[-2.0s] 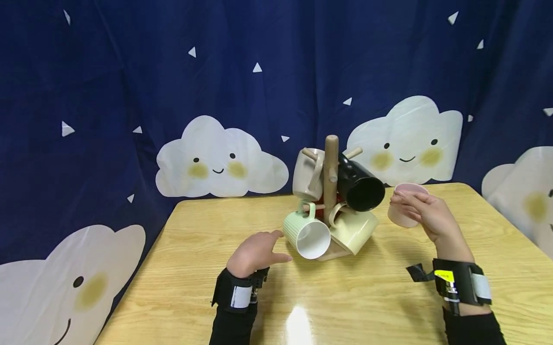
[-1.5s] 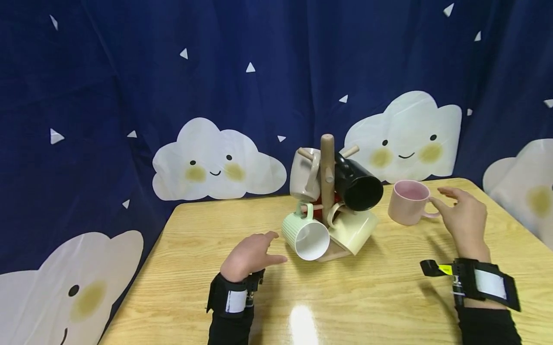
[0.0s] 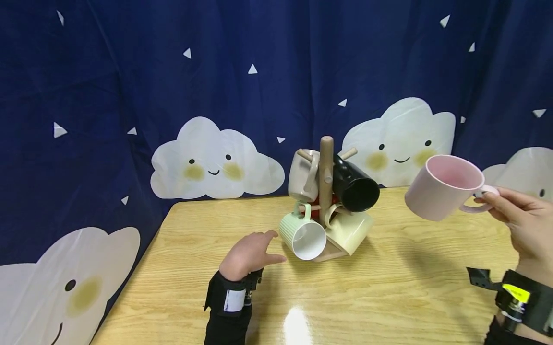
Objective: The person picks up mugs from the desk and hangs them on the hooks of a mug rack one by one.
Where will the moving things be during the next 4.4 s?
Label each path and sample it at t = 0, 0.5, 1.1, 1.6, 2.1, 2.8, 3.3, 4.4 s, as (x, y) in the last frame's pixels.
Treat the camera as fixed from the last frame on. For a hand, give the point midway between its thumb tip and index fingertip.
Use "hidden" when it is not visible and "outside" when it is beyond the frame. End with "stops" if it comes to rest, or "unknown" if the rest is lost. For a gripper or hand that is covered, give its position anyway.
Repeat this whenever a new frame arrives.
pink mug: (443, 187) (358, 230) (322, 240) (316, 247) (315, 247) (306, 233) (306, 209) (319, 204)
left hand: (284, 247) (294, 245) (291, 224) (308, 213) (320, 224) (302, 215) (296, 194) (310, 192)
right hand: (485, 190) (407, 207) (352, 230) (347, 234) (345, 233) (396, 205) (395, 207) (385, 211)

